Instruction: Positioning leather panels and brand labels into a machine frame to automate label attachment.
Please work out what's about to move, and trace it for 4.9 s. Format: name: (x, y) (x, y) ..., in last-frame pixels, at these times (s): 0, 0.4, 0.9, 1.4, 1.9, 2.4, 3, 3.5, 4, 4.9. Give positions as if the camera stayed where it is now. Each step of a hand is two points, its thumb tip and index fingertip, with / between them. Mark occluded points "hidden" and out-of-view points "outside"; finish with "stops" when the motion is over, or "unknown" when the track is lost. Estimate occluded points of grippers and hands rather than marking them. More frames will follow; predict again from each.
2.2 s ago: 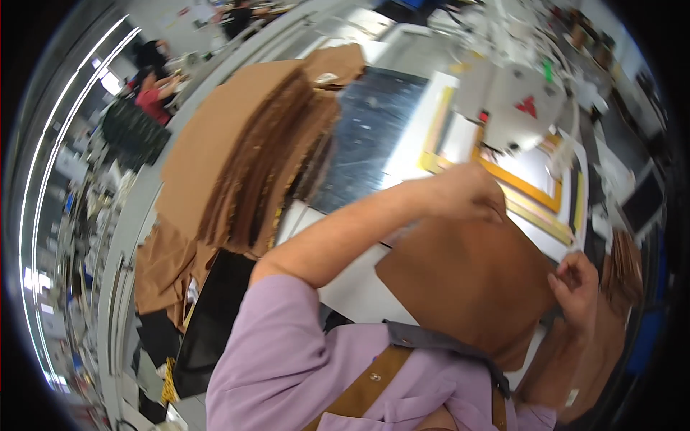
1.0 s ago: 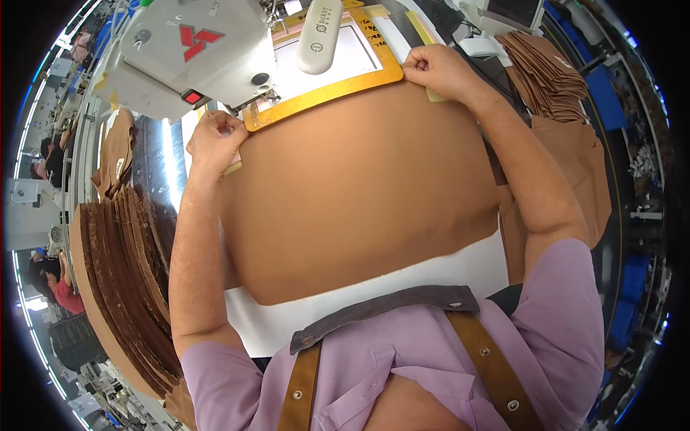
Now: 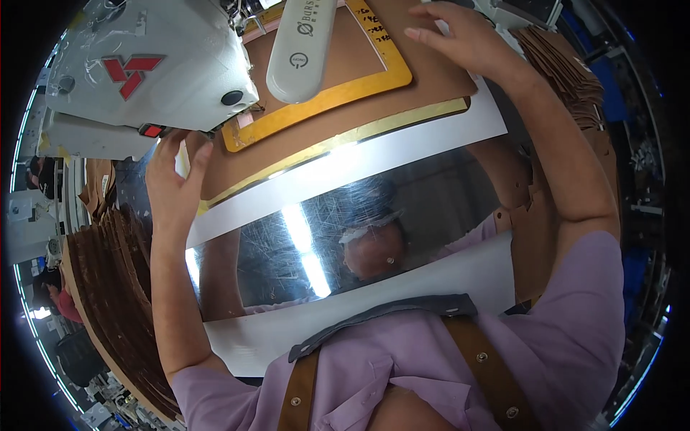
large brown panel: (329, 78) (314, 76) (303, 76) stops
small brown pocket piece with brand label: hidden hidden hidden hidden hidden hidden (551, 55) (556, 29) (402, 163) (346, 93)
left hand: (203, 148)/(189, 127) (228, 195)/(196, 159) (246, 226)/(203, 184) (244, 225)/(204, 187) (233, 223)/(205, 186) (231, 223)/(203, 186) (210, 216)/(191, 192) (215, 223)/(196, 197) (314, 183)/(291, 139) (184, 120)/(181, 114)
right hand: (411, 31)/(415, 14) (408, 68)/(414, 34) (439, 112)/(430, 70) (446, 122)/(441, 78) (440, 124)/(447, 81) (437, 126)/(447, 80) (532, 38)/(536, 32) (572, 46)/(577, 45) (384, 251)/(387, 235) (279, 52)/(282, 49)

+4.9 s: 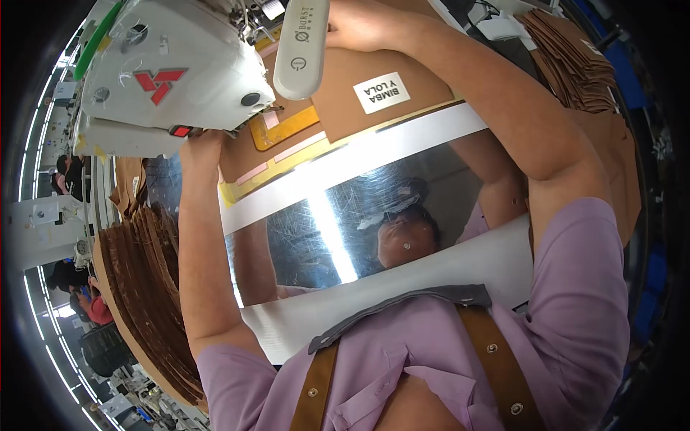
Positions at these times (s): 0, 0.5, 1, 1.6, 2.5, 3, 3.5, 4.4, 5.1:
small brown pocket piece with brand label: (372, 84) (328, 78) (321, 67) (317, 65) (311, 69) (302, 74) (308, 83) (312, 83) (320, 70)
left hand: (220, 109)/(217, 105) (226, 104)/(222, 97) (225, 107)/(220, 98) (235, 98)/(230, 90) (230, 107)/(225, 95) (243, 100)/(237, 88) (259, 127)/(251, 113) (305, 144)/(287, 115) (296, 144)/(283, 115)
right hand: (308, 47)/(310, 45) (320, 31)/(316, 27) (351, 18)/(359, 15) (352, 20)/(353, 19) (344, 15)/(348, 14) (282, 63)/(265, 57) (263, 76)/(251, 66) (261, 84)/(246, 67) (281, 95)/(267, 73)

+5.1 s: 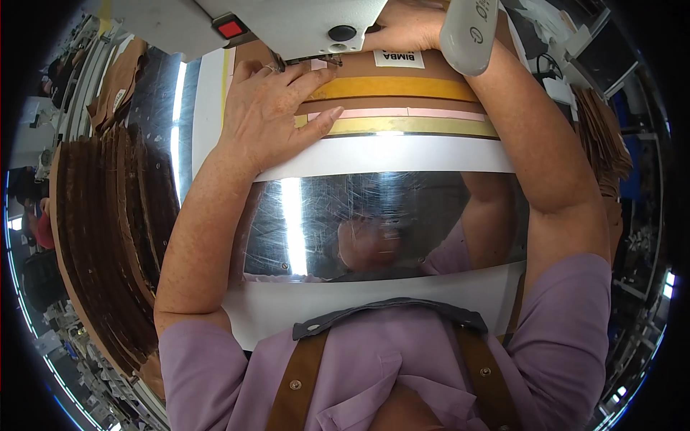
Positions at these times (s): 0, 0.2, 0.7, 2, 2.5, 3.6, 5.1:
small brown pocket piece with brand label: (394, 45) (394, 50) (410, 52) (392, 54) (403, 52) (402, 49) (407, 122)
left hand: (332, 110)/(329, 73) (325, 109)/(323, 74) (347, 135)/(341, 81) (396, 128)/(353, 79) (395, 126)/(357, 79) (388, 129)/(358, 78) (357, 243)/(346, 170)
right hand: (343, 50)/(330, 22) (338, 50)/(330, 27) (329, 50)/(322, 21) (345, 50)/(328, 15) (357, 53)/(330, 11) (351, 59)/(326, 6) (364, 123)/(357, 82)

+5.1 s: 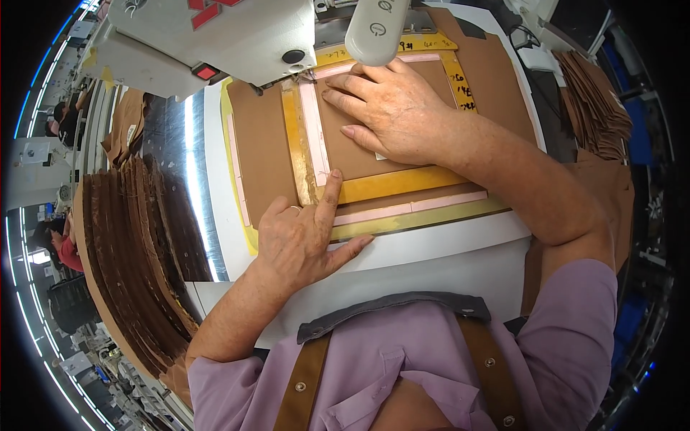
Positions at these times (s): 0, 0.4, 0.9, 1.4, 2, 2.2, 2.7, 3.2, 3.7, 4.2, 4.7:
left hand: (355, 238)/(334, 172) (354, 151)/(329, 99) (347, 151)/(328, 95) (340, 149)/(325, 96) (356, 150)/(349, 100) (360, 152)/(354, 101) (384, 159)/(363, 100) (373, 162)/(353, 102) (363, 159)/(348, 102) (353, 158)/(346, 98) (361, 146)/(340, 86)
right hand: (346, 128)/(333, 92) (357, 138)/(344, 95) (399, 135)/(407, 82) (408, 124)/(432, 73) (391, 132)/(397, 80) (379, 128)/(388, 75) (384, 124)/(385, 73) (377, 124)/(380, 73) (374, 127)/(381, 75) (408, 130)/(414, 81) (427, 129)/(432, 81)

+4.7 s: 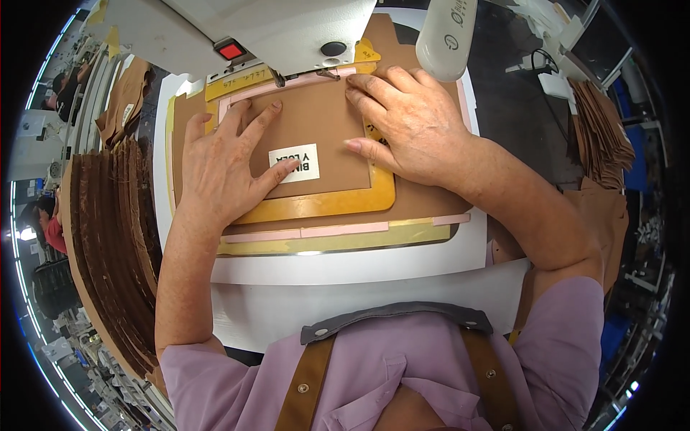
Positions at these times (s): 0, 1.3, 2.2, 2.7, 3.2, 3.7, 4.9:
left hand: (285, 161)/(271, 105) (334, 161)/(340, 96) (334, 160)/(335, 101) (331, 151)/(334, 102) (321, 153)/(328, 111) (313, 141)/(324, 105) (180, 139)/(169, 120)
right hand: (347, 147)/(362, 98) (370, 228)/(364, 192) (371, 235)/(365, 197) (366, 227)/(358, 183) (355, 188)/(348, 144) (367, 151)/(354, 103) (371, 121)/(377, 74)

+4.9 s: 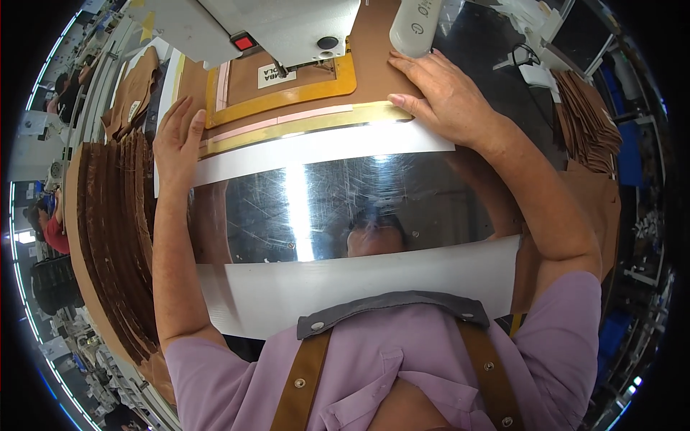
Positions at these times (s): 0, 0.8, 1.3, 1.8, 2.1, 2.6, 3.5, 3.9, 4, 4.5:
large brown panel: (286, 67) (365, 50) (455, 117) (548, 237) stops
small brown pocket piece with brand label: (280, 69) (357, 44) (483, 125) (571, 262) stops
small white tag: hidden hidden hidden hidden hidden hidden (515, 64) (487, 67) (426, 94) (337, 107)
left hand: (208, 113)/(195, 97) (259, 106)/(251, 91) (375, 230)/(348, 239) (475, 337)/(478, 311) (384, 243)/(368, 233) (306, 179)/(292, 181) (361, 161)/(348, 162) (391, 137)/(378, 111) (401, 121)/(390, 108) (304, 114)/(289, 105)
right hand: (395, 99)/(398, 61) (466, 65)/(470, 57) (584, 109)/(580, 96) (636, 245)/(641, 239) (566, 120)/(567, 113) (523, 69)/(521, 65) (527, 67)/(527, 67) (497, 73)/(497, 68) (445, 100)/(444, 95) (394, 151)/(390, 106)

